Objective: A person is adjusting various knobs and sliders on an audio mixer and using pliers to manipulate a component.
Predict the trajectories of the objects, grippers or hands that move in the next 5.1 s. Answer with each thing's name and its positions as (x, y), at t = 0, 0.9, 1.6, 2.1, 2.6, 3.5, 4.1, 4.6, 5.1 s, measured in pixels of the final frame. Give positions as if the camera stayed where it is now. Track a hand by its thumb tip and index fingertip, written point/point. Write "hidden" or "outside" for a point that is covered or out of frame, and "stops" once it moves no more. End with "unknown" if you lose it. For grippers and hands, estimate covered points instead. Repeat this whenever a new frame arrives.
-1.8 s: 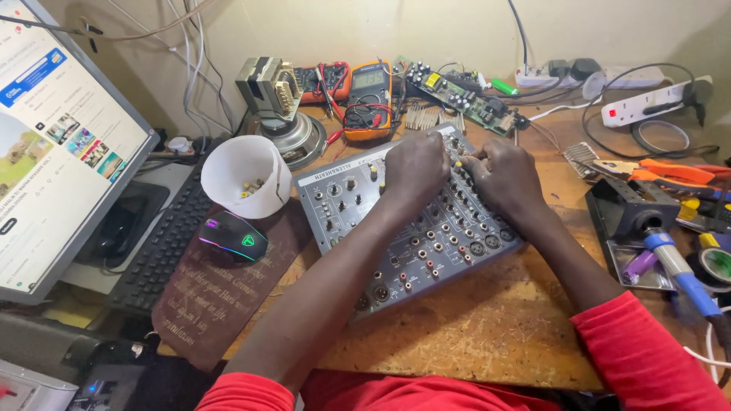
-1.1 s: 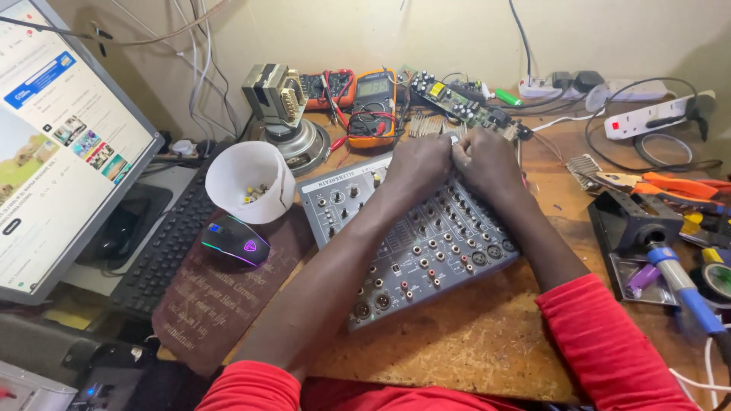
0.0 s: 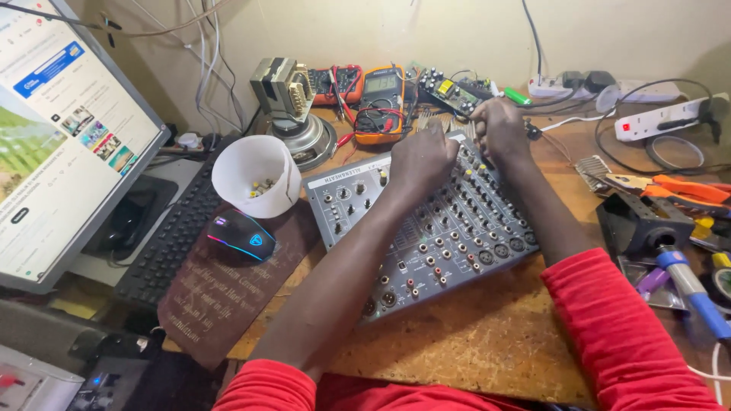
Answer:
left hand: (446, 145)/(439, 144) (461, 161)/(466, 155) (442, 116)/(449, 139) (466, 146)/(462, 153) (463, 167)/(468, 168) (473, 127)/(454, 165) (467, 170)/(466, 169) stops
right hand: (483, 108)/(471, 117) (491, 138)/(493, 130) (478, 156)/(486, 161) (476, 158)/(486, 159) (517, 142)/(507, 144) (480, 166)/(486, 170) (482, 166)/(488, 162) (505, 127)/(502, 140) (503, 136)/(499, 143)

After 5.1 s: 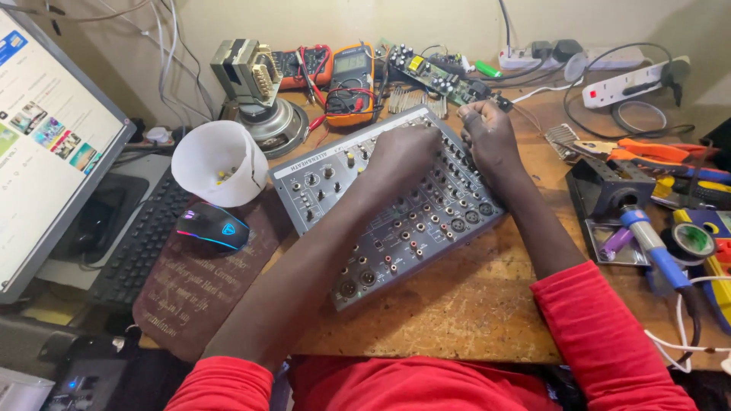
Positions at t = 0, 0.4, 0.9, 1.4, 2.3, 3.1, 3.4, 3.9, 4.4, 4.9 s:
grey audio mixer: (391, 207) (388, 208) (353, 204) (353, 204) (370, 204) (384, 203) (388, 201) (386, 200) (382, 200) (390, 207)
yellow-topped knob cap: (351, 158) (351, 158) (351, 158) (351, 158) hidden (349, 158) (320, 147) (261, 123) hidden hidden
left hand: (429, 145)/(430, 148) (434, 127)/(428, 133) (227, 91)/(230, 81) (183, 127)/(182, 120) (357, 175)/(361, 165) (346, 161)/(349, 156) (346, 157)/(350, 158) (253, 124)/(261, 109) (181, 153)/(172, 119) (330, 174)/(331, 168)
right hand: (463, 108)/(460, 115) (461, 110)/(456, 117) (353, 63)/(351, 78) (187, 97)/(186, 110) (385, 119)/(378, 113) (366, 155)/(363, 148) (350, 177)/(349, 171) (350, 140)/(362, 145) (203, 148)/(191, 130) (373, 133)/(365, 121)

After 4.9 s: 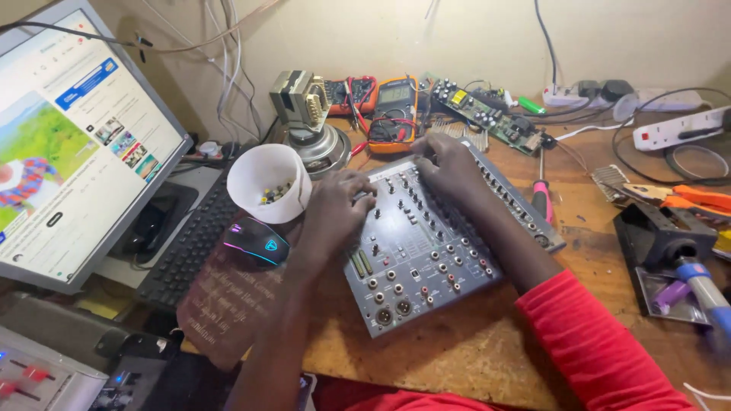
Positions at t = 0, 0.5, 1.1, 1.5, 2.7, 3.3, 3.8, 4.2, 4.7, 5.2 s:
grey audio mixer: (436, 237) (436, 239) (442, 235) (438, 237) (468, 196) (461, 178) (443, 177) (457, 175) (457, 192) (465, 191)
left hand: (376, 199)/(377, 194) (255, 157)/(257, 145) (400, 201)/(384, 173) (395, 199)/(372, 176) (401, 168)/(403, 172) (387, 172)/(392, 179) (420, 231)/(413, 242) (459, 238)/(453, 259) (423, 223)/(428, 224) (395, 158)/(393, 175)
right hand: (419, 163)/(413, 151) (421, 153)/(413, 149) (491, 185)/(499, 169) (490, 181)/(489, 164) (473, 107)/(501, 66) (509, 107)/(507, 139) (432, 106)/(472, 107) (428, 107)/(467, 109) (430, 128)/(442, 140) (586, 149)/(583, 135)

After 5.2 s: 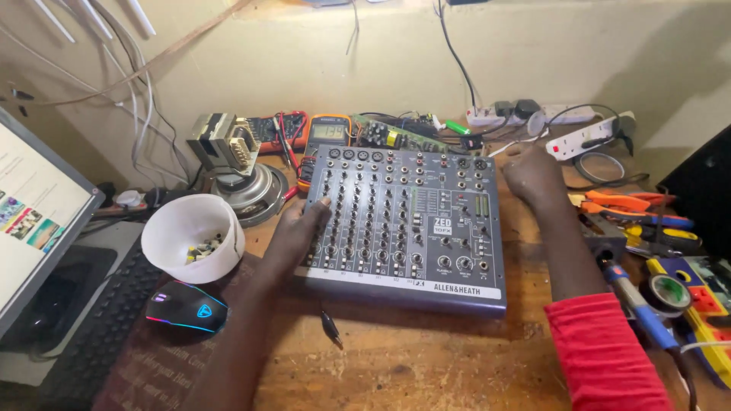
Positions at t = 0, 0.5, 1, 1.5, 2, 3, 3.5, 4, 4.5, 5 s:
grey audio mixer: (402, 226) (404, 232) (404, 236) (404, 247) (404, 247) (404, 247) (394, 246) stops
orange-handled pliers: (596, 204) (596, 204) (590, 203) (593, 163) (496, 221) (508, 232) (496, 260) (483, 269) stops
left hand: (328, 201)/(329, 217) (325, 213)/(314, 209) (325, 218)/(314, 211) (349, 212)/(335, 190) (490, 231)/(473, 207) (450, 226)/(446, 222) (434, 238)/(433, 238) (434, 246)/(430, 242) stops
right hand: (508, 169)/(503, 156) (619, 169)/(605, 154) (620, 200)/(603, 197) (602, 156)/(611, 141) (507, 211)/(500, 191) (530, 209)/(514, 162) (514, 257)/(541, 192) (492, 264)/(521, 200) (486, 257)/(509, 194) (514, 256)/(479, 213)

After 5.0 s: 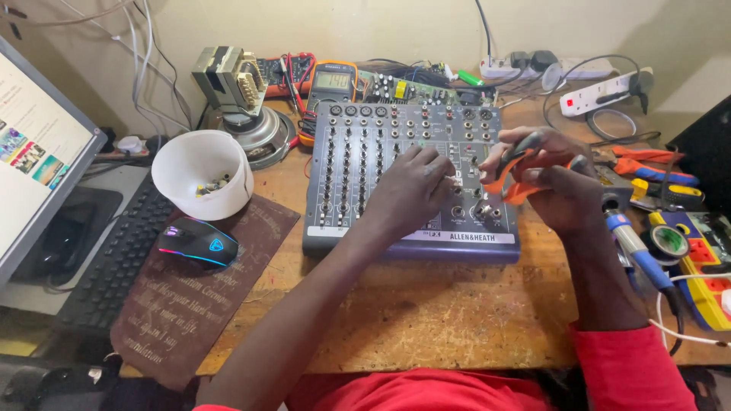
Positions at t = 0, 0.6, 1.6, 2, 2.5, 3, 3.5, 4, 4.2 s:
orange-handled pliers: (504, 190) (490, 177) (476, 189) (471, 181) (478, 193) (483, 190) (485, 156) stops
left hand: (450, 180)/(445, 178) (442, 187)/(450, 177) (441, 184)/(451, 177) (444, 187)/(448, 178) (472, 191)/(476, 173) (474, 188)/(482, 176) (447, 215)/(458, 183) (482, 151)/(462, 159) (480, 153)/(462, 163)
right hand: (537, 180)/(503, 141) (512, 140)/(535, 96) (497, 157)/(473, 153) (500, 138)/(487, 103) (514, 172)/(529, 125) (502, 170)/(485, 133) (524, 111)/(487, 94) (514, 88)/(518, 59) (500, 115)/(516, 70)

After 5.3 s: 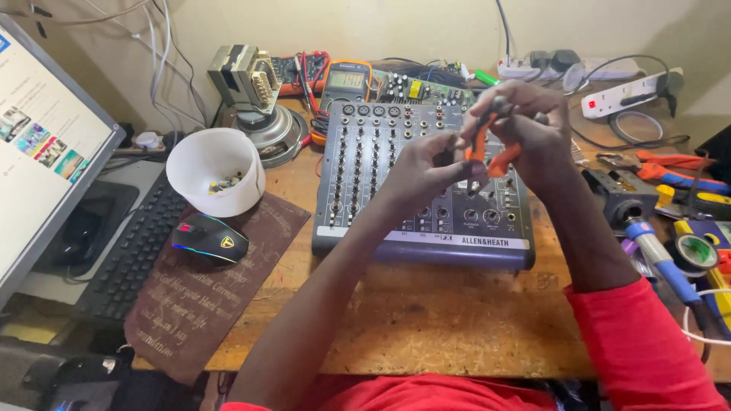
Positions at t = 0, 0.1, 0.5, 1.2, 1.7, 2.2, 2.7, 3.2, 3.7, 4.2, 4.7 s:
orange-handled pliers: (485, 158) (483, 155) (497, 162) (490, 164) (507, 145) (534, 165) (518, 170) (511, 167) (514, 169) (506, 168) (506, 167)
left hand: (478, 165)/(461, 167) (473, 160)/(461, 163) (485, 164)/(483, 150) (483, 163)/(487, 151) (470, 195)/(481, 165) (507, 181)/(524, 163) (494, 175)/(504, 182) (489, 172)/(501, 178) (490, 178)/(505, 169) (476, 179)/(502, 175) (481, 177)/(499, 173)
right hand: (483, 124)/(467, 103) (487, 119)/(467, 88) (505, 127)/(527, 100) (492, 137)/(516, 105) (560, 112)/(540, 66) (565, 131)/(608, 78) (524, 173)/(553, 91) (514, 152)/(560, 82) (525, 162)/(520, 123) (512, 135)/(540, 91) (516, 157)/(558, 90)

